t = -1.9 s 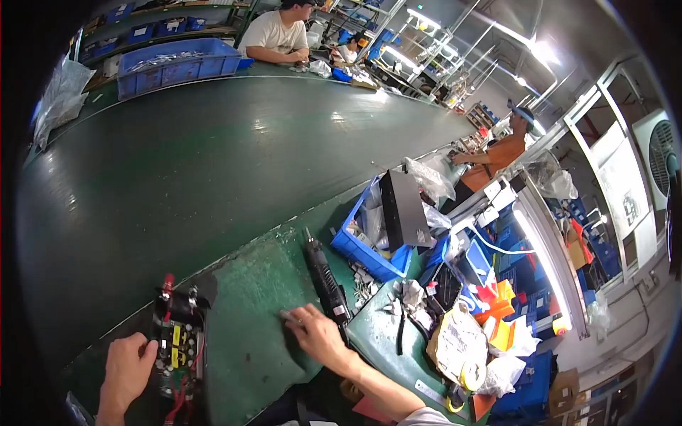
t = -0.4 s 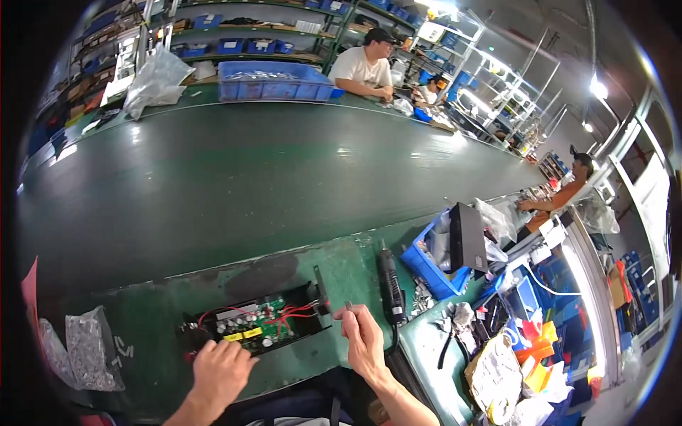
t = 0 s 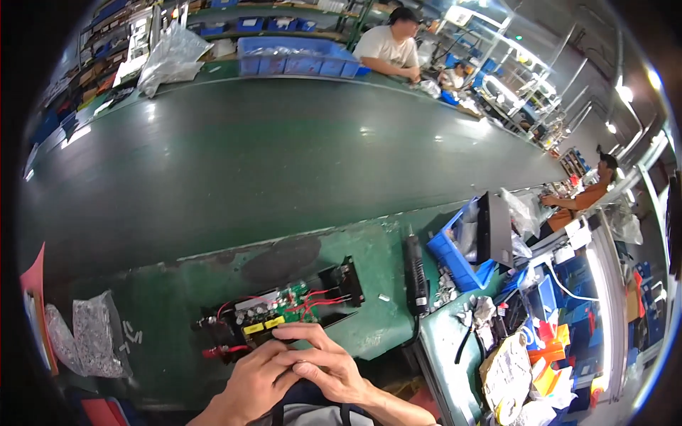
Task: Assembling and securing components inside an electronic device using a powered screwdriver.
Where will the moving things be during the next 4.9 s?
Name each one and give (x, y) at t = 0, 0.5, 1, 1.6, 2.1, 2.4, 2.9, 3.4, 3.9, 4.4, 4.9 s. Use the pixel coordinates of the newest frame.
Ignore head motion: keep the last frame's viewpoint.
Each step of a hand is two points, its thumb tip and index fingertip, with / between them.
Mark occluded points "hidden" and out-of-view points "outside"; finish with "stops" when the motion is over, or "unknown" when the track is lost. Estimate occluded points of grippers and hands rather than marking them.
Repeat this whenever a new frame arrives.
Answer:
metal tweezers: (320, 320) (253, 337) (265, 343) hidden hidden hidden (264, 346) (260, 346) (277, 341) (295, 335) (291, 340)
left hand: (301, 374)/(297, 360) (261, 345)/(255, 330) (268, 351)/(262, 337) (266, 350)/(265, 338) (269, 348)/(262, 341) (268, 347)/(263, 337) (266, 354)/(263, 339) (261, 352)/(264, 341) (288, 374)/(293, 356) (246, 379)/(203, 346) (252, 375)/(231, 369)
right hand: (292, 367)/(275, 356) (340, 357)/(343, 343) (329, 359)/(333, 349) (330, 370)/(333, 368) (324, 357)/(325, 348) (329, 356)/(328, 351) (325, 358)/(328, 352) (326, 360)/(326, 350) (309, 387)/(283, 368) (316, 343)/(308, 338) (312, 350)/(298, 344)

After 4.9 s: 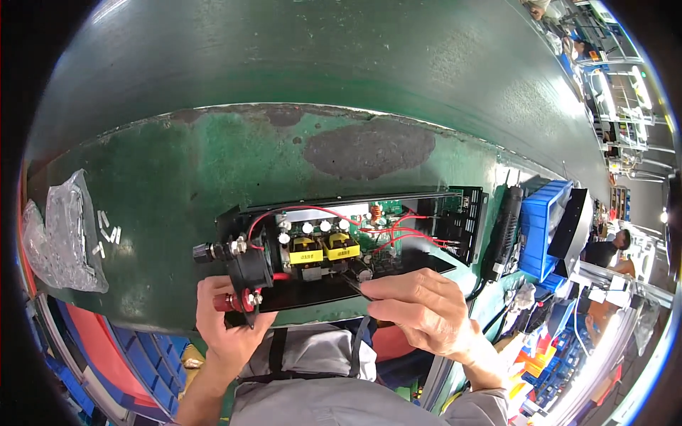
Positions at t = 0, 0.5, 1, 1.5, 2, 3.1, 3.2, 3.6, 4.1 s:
metal tweezers: (360, 289) (352, 289) (356, 282) (356, 284) (355, 292) (370, 284) (359, 288) (345, 281) (373, 279)
left hand: (271, 302)/(244, 293) (271, 301)/(252, 297) (275, 303)/(254, 298) (274, 303)/(252, 299) (272, 301)/(252, 299) (277, 297)/(253, 305) (276, 296)/(253, 303) (276, 296)/(255, 303) (278, 299)/(256, 309)
right hand: (383, 311)/(375, 305) (379, 313)/(366, 307) (390, 314)/(371, 295) (383, 317)/(366, 302) (379, 312)/(374, 307) (399, 291)/(405, 286) (384, 297)/(389, 292) (362, 294)/(360, 289) (403, 287)/(407, 284)

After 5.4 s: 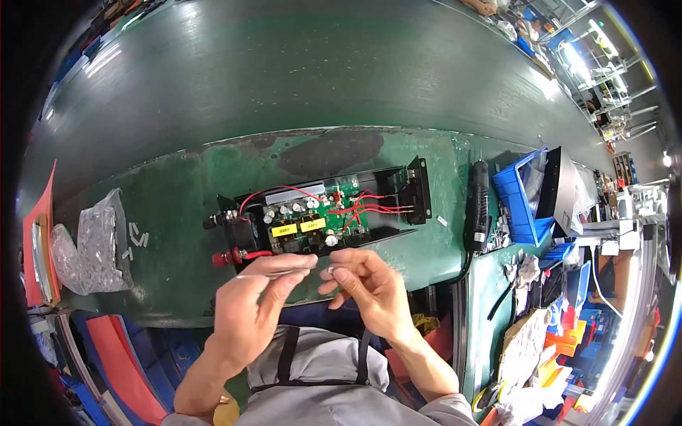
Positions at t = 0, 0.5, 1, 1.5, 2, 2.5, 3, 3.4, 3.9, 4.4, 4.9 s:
metal tweezers: (286, 273) (278, 258) (282, 259) (288, 265) (284, 264) (267, 262) (278, 252) (276, 254) (283, 250) (283, 270) (287, 270)
black electric screwdriver: (478, 206) (478, 206) (478, 206) (478, 206) (480, 206) (502, 208) (399, 318) (328, 326) (324, 324) (330, 334) (331, 348)
small metal clamp plate: (327, 274) (337, 279) (336, 275) (339, 279) (330, 263) (311, 254) (310, 247) stops
left hand: (291, 278)/(299, 266) (293, 271)/(289, 253) (302, 273)/(295, 258) (308, 276)/(304, 267) (296, 270)/(296, 263) (278, 263)/(278, 257) (281, 254)/(283, 249) (285, 254)/(287, 249) (286, 252)/(289, 248) (291, 266)/(296, 252) (290, 266)/(297, 249)
right hand: (337, 272)/(328, 259) (347, 277)/(332, 267) (348, 278)/(338, 269) (346, 283)/(341, 271) (478, 239)/(491, 228) (491, 232)/(504, 227) (401, 354)/(391, 333) (330, 367)/(342, 335) (320, 370)/(329, 343) (337, 363)/(338, 347) (360, 349)/(326, 360)

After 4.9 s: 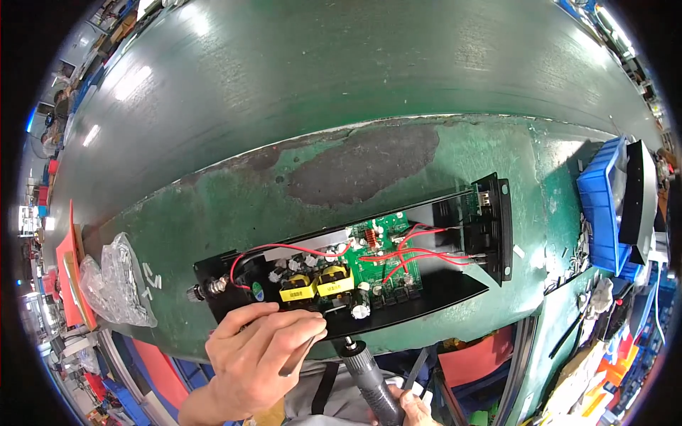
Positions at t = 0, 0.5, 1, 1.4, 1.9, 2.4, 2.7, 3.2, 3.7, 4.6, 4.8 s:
metal tweezers: (304, 343) (303, 347) (298, 344) (331, 358) (335, 353) (339, 363) (324, 361) (321, 363) (335, 353) (343, 353) (348, 357)
left hand: (311, 330)/(313, 321) (315, 336)/(315, 326) (311, 337)/(311, 333) (312, 355)/(328, 326) (310, 352)/(326, 319) (324, 354)/(327, 318) (309, 352)/(310, 317) (305, 354)/(315, 324) (306, 349)/(322, 316) (313, 347)/(327, 318) (315, 351)/(329, 320)
right hand: (402, 390)/(365, 392) (403, 387)/(365, 392) (373, 417)/(361, 391) (371, 419)/(358, 392) (376, 418)/(363, 398) (379, 419)/(358, 388) (381, 418)/(365, 410) (374, 418)/(361, 407) (375, 418)/(363, 406) (401, 395)/(365, 393) (389, 399)/(360, 390)

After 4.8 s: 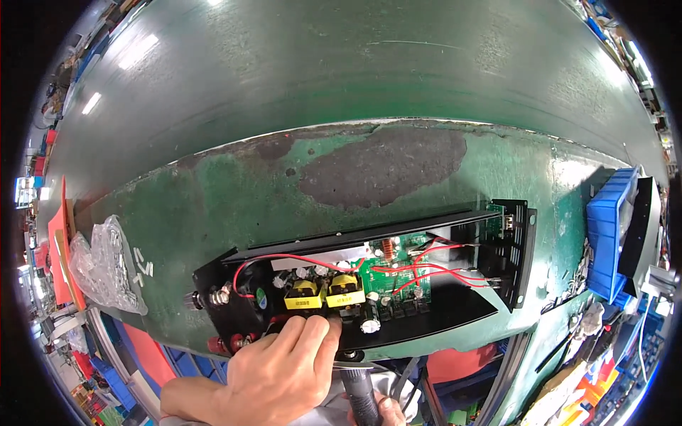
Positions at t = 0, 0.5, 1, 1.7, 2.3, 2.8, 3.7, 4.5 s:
metal tweezers: (346, 365) (338, 364) (343, 365) (344, 353) (357, 338) (371, 321) (382, 328) (376, 341)
black electric screwdriver: (361, 396) (354, 390) (363, 395) (362, 385) (410, 384) (444, 363) (427, 367) (394, 369)
left hand: (312, 356)/(329, 326) (307, 357)/(324, 328) (308, 358)/(326, 327) (311, 344)/(321, 322) (335, 385)/(325, 358) (383, 328)/(392, 302) (387, 328)/(400, 323) (391, 325)/(399, 321)
right hand: (377, 398)/(347, 385) (372, 415)/(346, 408) (373, 420)/(348, 404) (395, 396)/(342, 389) (426, 393)/(394, 376) (460, 383)/(416, 364) (439, 388)/(401, 369) (417, 394)/(398, 374)

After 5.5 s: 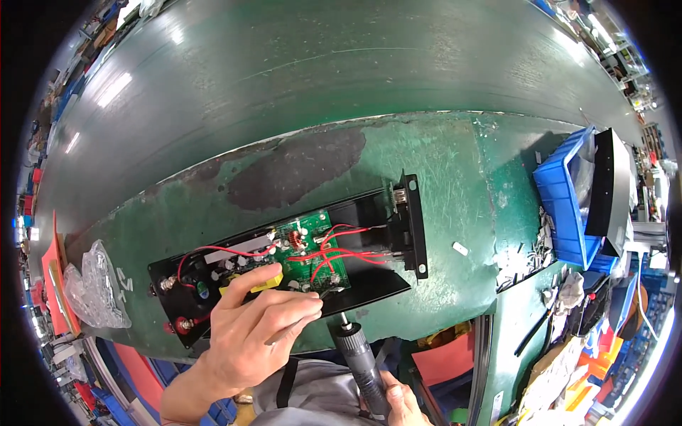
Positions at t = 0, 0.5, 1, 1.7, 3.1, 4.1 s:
metal tweezers: (293, 323) (302, 320) (305, 319) (305, 334) (329, 345) (234, 301)
left hand: (312, 315)/(310, 305) (316, 312)/(315, 305) (314, 310)/(318, 302) (316, 320)/(325, 307) (300, 330)/(315, 300) (265, 284)/(280, 287)
right hand: (393, 386)/(360, 373) (391, 389)/(372, 371) (384, 387)/(366, 372) (386, 388)/(363, 372) (395, 387)/(356, 382) (394, 386)/(374, 370)

